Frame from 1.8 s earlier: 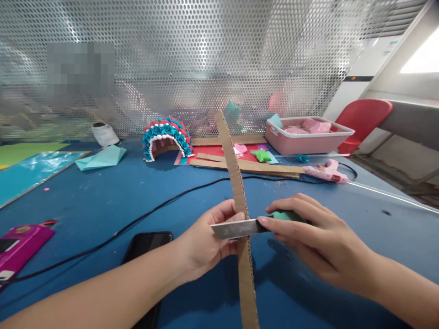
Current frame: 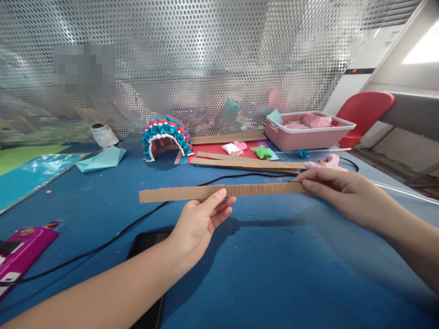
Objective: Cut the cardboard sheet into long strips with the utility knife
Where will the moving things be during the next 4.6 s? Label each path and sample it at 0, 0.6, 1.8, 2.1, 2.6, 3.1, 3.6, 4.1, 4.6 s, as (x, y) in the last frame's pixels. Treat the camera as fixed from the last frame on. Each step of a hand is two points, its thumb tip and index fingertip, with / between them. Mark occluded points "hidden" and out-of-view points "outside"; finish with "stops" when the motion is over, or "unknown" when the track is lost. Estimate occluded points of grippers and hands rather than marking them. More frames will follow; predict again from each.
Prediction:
long brown cardboard strip: (225, 191) (252, 178) (240, 209) (237, 209) (245, 214) (255, 217) (259, 219) (258, 219) (255, 218)
utility knife with mint green handle: (335, 200) (357, 206) (357, 206) (357, 206) (357, 206) (357, 206) (298, 207) (242, 208) (235, 207)
left hand: (226, 192)/(227, 195) (210, 182)/(207, 183) (203, 212)/(204, 205) (201, 209)/(207, 211) (251, 259)/(245, 223) (245, 254)/(232, 210) (251, 262)/(246, 218) (246, 257)/(233, 211) (246, 256)/(232, 211)
right hand: (298, 180)/(297, 186) (315, 175)/(315, 177) (292, 212)/(282, 208) (283, 210)/(274, 210) (299, 223)/(277, 212) (329, 215)/(315, 206) (324, 193)/(305, 188) (268, 212)/(243, 198) (261, 213)/(237, 201)

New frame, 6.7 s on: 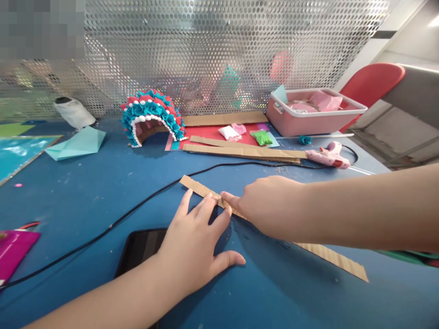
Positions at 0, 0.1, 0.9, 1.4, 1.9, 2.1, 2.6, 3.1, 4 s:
long brown cardboard strip: (240, 213) (240, 213) (243, 214) (252, 219) (256, 221) stops
utility knife with mint green handle: (401, 257) (403, 257) hidden hidden hidden hidden hidden hidden (261, 214)
left hand: (246, 258)/(231, 210) (246, 257)/(232, 209) (243, 255)/(230, 208) (243, 255)/(230, 209) (243, 253)/(234, 208) (243, 253)/(234, 209) (244, 253)/(239, 210) (244, 252)/(239, 210) (242, 250)/(237, 212)

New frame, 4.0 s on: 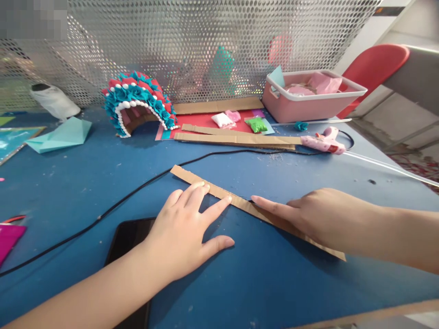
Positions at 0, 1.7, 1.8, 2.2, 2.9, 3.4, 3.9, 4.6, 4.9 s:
long brown cardboard strip: (247, 207) (245, 198) (247, 198) (239, 197) (213, 188) (213, 193) (207, 194) stops
utility knife with mint green handle: (251, 202) hidden (325, 175) (353, 179) (335, 180) (320, 168) (244, 202) (242, 206) (244, 207)
left hand: (231, 237)/(227, 200) (205, 200)/(203, 189) (205, 199)/(203, 189) (216, 205)/(216, 192) (236, 196)/(231, 199) (210, 197)/(213, 188) (200, 196)/(217, 200) (212, 205)/(235, 204) (210, 209)/(235, 203)

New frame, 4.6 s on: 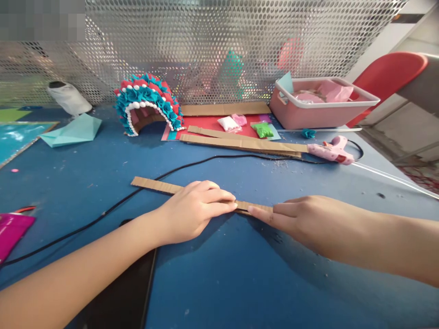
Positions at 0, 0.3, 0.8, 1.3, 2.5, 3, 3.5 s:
utility knife with mint green handle: (244, 211) (245, 212) (249, 214) (254, 214) (271, 217) hidden hidden
right hand: (298, 224)/(245, 210) (296, 224)/(245, 212) (305, 222)/(249, 217) (317, 222)/(257, 215) (318, 226)/(279, 207) unknown

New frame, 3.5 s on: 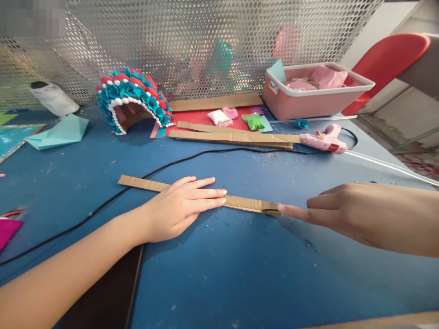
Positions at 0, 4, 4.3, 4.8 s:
long brown cardboard strip: (200, 195) (199, 186) stops
left hand: (196, 207)/(226, 204) (228, 249)/(233, 210) stops

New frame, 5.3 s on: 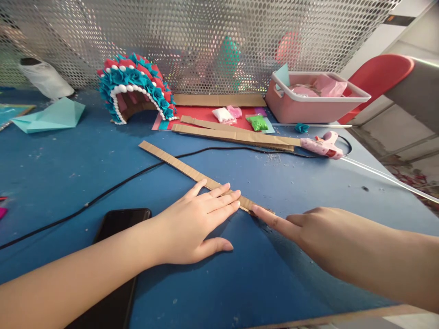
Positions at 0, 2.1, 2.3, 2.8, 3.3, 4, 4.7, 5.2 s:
long brown cardboard strip: (203, 180) (208, 181) (208, 182) (205, 180) (204, 180) (214, 183) stops
utility knife with mint green handle: (253, 214) hidden (247, 206) (245, 209) (243, 211) (262, 222) (279, 230) (314, 207)
left hand: (232, 247)/(240, 206) (220, 195)/(231, 199) (219, 200)/(230, 199) (217, 213)/(235, 205) (219, 215)/(235, 205) (221, 215)/(237, 205) (221, 215)/(237, 205) (229, 198)/(238, 191)

